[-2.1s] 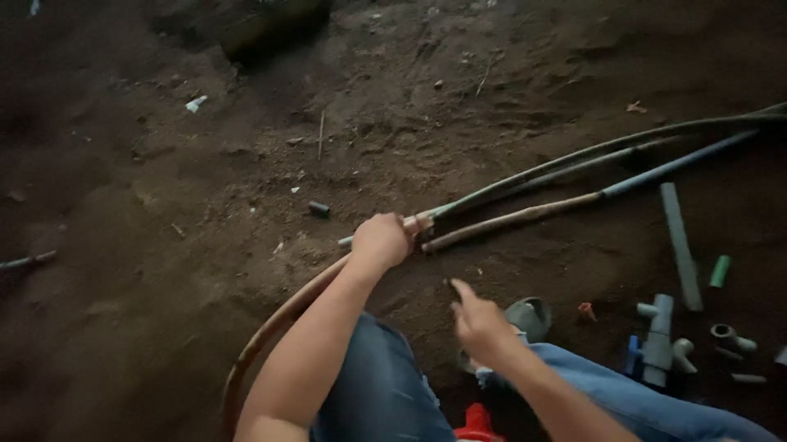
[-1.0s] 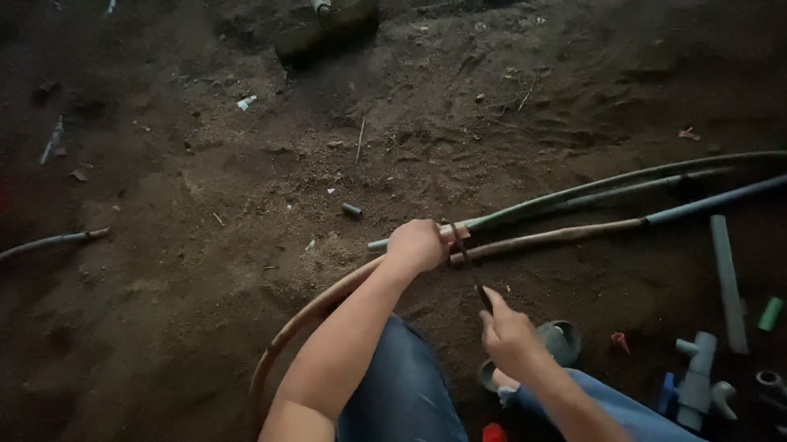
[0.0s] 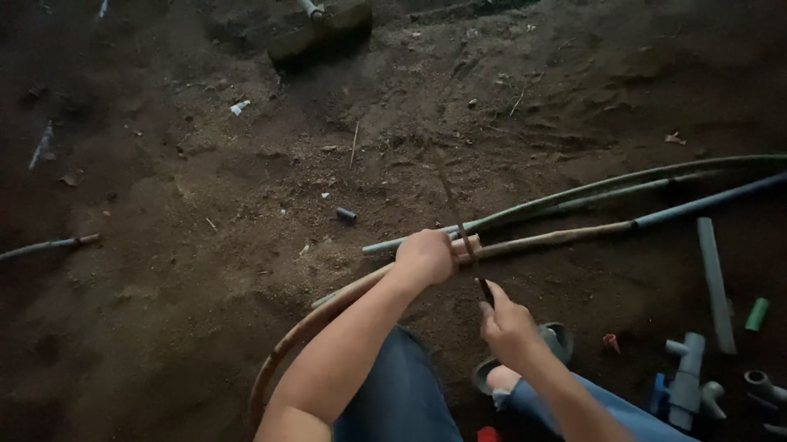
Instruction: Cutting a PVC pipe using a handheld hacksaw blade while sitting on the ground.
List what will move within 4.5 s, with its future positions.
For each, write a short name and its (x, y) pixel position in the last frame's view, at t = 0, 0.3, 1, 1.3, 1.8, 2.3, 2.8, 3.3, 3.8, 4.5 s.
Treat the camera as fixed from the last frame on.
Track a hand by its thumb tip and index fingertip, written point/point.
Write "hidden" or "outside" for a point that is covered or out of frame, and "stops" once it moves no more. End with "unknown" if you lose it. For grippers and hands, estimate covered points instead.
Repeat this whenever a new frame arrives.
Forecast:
hacksaw blade with black handle: (464, 232) (461, 248) (467, 239) (477, 243) (471, 249) (458, 256) (453, 262) (445, 257) stops
long curved tan PVC pipe: (327, 309) (324, 305) (325, 304) (322, 301) (316, 298) (310, 299) (293, 308) (297, 310) (296, 314) (322, 294)
left hand: (446, 263)/(439, 262) (444, 255)/(435, 258) (441, 255)/(433, 255) (437, 253)/(432, 254) (430, 247)/(424, 243) (424, 245)/(417, 243) (420, 242)/(415, 244) (419, 246)/(412, 245) (416, 244)/(410, 248) (422, 251)/(410, 253)
right hand: (487, 309)/(486, 285) (487, 322)/(485, 294) (491, 321)/(482, 297) (491, 321)/(501, 291) (499, 344)/(503, 301) (495, 349)/(491, 303) (485, 340)/(474, 291) (479, 335)/(466, 290) (480, 334)/(460, 292) (458, 336)/(465, 281)

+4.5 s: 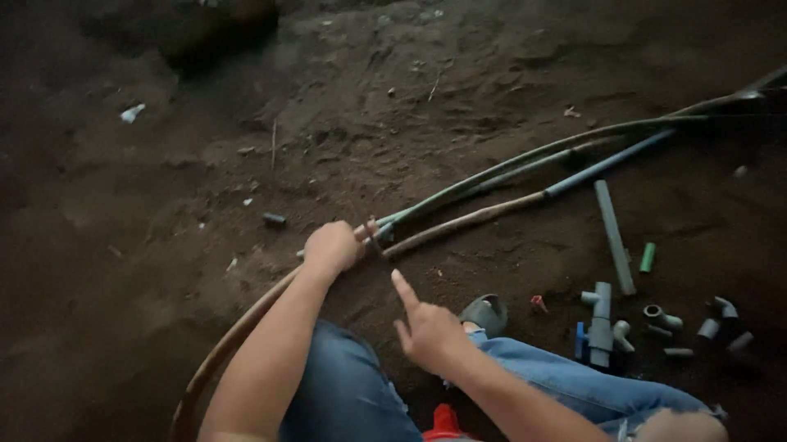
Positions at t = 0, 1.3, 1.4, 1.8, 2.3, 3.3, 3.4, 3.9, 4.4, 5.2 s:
hacksaw blade with black handle: (378, 247) (391, 241) (389, 241) (386, 252) (385, 247) (384, 231) (383, 238) (381, 235) (382, 230) (391, 231)
long curved tan PVC pipe: (256, 311) (248, 322) (247, 323) (246, 322) (244, 323) (241, 332) (237, 330) (236, 326) (235, 335) (247, 336)
left hand: (357, 248)/(345, 253) (366, 245)/(357, 244) (364, 245)/(356, 243) (360, 244)/(352, 242) (356, 244)/(352, 245) (370, 242)/(361, 246) (356, 241)/(350, 242) (351, 238)/(347, 240) (365, 250)/(358, 250) (379, 251)/(369, 255)
right hand: (402, 327)/(402, 271) (416, 319)/(419, 271) (417, 319)/(419, 272) (420, 335)/(418, 284) (414, 335)/(420, 279) (422, 304)/(421, 260) (424, 312)/(420, 268) (421, 307)/(418, 266) (420, 299)/(416, 260) (424, 297)/(423, 259)

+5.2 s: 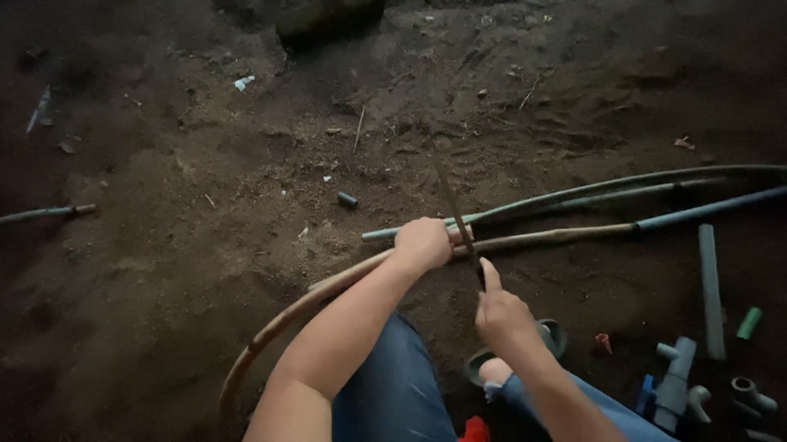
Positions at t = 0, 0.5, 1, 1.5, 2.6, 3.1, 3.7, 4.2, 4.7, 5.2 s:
hacksaw blade with black handle: (462, 228) (461, 224) (461, 224) (452, 227) (474, 224) (464, 235) (458, 248) (456, 239) (462, 222) (459, 244)
left hand: (446, 245)/(434, 247) (446, 244)/(437, 245) (441, 245)/(434, 245) (433, 236)/(422, 237) (436, 250)/(428, 251) (428, 233)/(426, 228) (426, 232)/(418, 230) (429, 235)/(422, 238) (438, 233)/(432, 235) (438, 238)/(426, 235)
right hand: (484, 300)/(489, 262) (490, 293)/(489, 259) (484, 302)/(488, 264) (477, 311)/(483, 272) (493, 301)/(499, 260) (490, 324)/(494, 282) (486, 337)/(490, 293) (481, 309)/(479, 275) (487, 298)/(479, 268) (481, 310)/(481, 274)

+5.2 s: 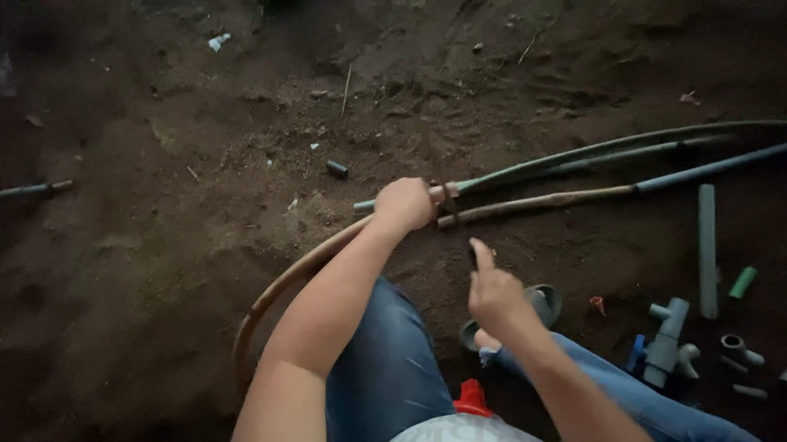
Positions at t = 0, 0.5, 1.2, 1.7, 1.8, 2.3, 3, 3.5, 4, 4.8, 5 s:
hacksaw blade with black handle: (455, 211) (447, 207) (454, 208) (452, 217) (458, 207) (462, 182) (449, 198) (453, 198) (456, 213) (457, 208) (463, 198)
left hand: (432, 206)/(420, 203) (423, 206)/(413, 203) (431, 212)/(422, 211) (421, 203)/(413, 205) (432, 203)/(425, 206) (443, 204)/(436, 211) (425, 202)/(415, 201) (437, 211)/(426, 207) (433, 211)/(425, 210) (432, 203)/(423, 203) (443, 210)/(434, 212)
right hand: (478, 278)/(477, 241) (480, 285)/(473, 251) (480, 289)/(469, 257) (479, 290)/(476, 256) (482, 278)/(479, 241) (486, 255)/(486, 225) (483, 282)/(480, 248) (478, 267)/(479, 233) (479, 281)/(476, 246) (478, 277)/(477, 246) (487, 263)/(486, 226)

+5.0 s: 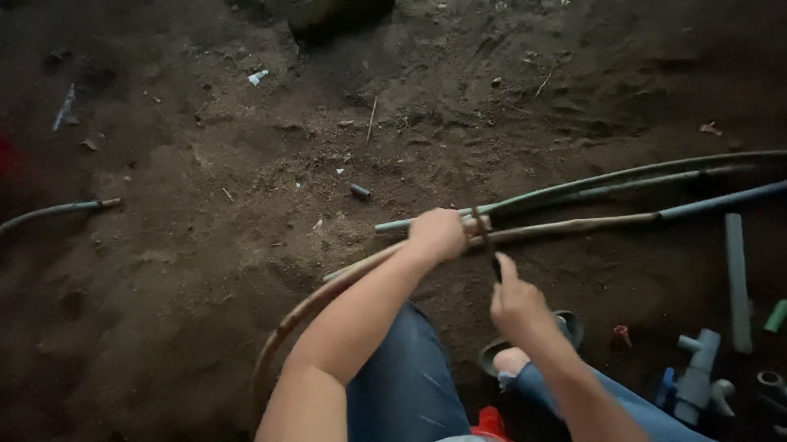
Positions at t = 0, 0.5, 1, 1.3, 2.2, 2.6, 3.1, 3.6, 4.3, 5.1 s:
hacksaw blade with black handle: (481, 225) (481, 221) (468, 244) (471, 236) (465, 231) (475, 233) (485, 218) (481, 224) stops
left hand: (460, 235)/(452, 237) (464, 235)/(452, 235) (448, 231)/(434, 229) (451, 236)/(436, 235) (447, 233)/(436, 232) (454, 231)/(442, 230) (465, 233)/(453, 236) (470, 240)/(456, 237) (466, 241)/(449, 242) (464, 242)/(455, 244)
right hand: (503, 289)/(503, 253) (498, 283)/(501, 251) (493, 317)/(489, 282) (481, 296)/(482, 264) (487, 304)/(490, 269) (495, 308)/(499, 271) (504, 293)/(509, 253) (503, 286)/(501, 249) (499, 292)/(503, 257) (501, 292)/(507, 256)

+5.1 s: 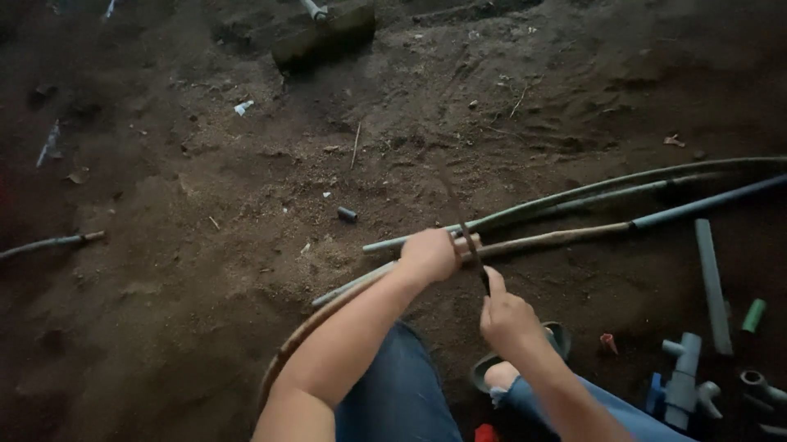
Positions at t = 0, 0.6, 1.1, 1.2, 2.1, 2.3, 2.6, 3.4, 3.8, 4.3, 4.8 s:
hacksaw blade with black handle: (470, 242) (463, 253) (452, 254) (466, 244) (464, 232) (493, 234) (491, 246) (489, 266) (486, 267) (468, 260) (456, 262)
left hand: (451, 257)/(443, 260) (443, 256)/(432, 259) (430, 250)/(419, 250) (452, 260)/(439, 259) (460, 263)/(445, 264) (432, 252)/(428, 253) (434, 248)/(432, 248) (433, 248)/(430, 247) (437, 251)/(432, 248) (442, 251)/(436, 247) (431, 249)/(423, 250)
right hand: (489, 305)/(493, 269) (486, 319)/(490, 283) (475, 322)/(478, 288) (484, 298)/(482, 265) (483, 291)/(481, 262) (497, 315)/(506, 287) (507, 332)/(508, 308) (503, 339)/(476, 322) (505, 338)/(473, 326) (491, 325)/(464, 317) (482, 332)/(457, 328)

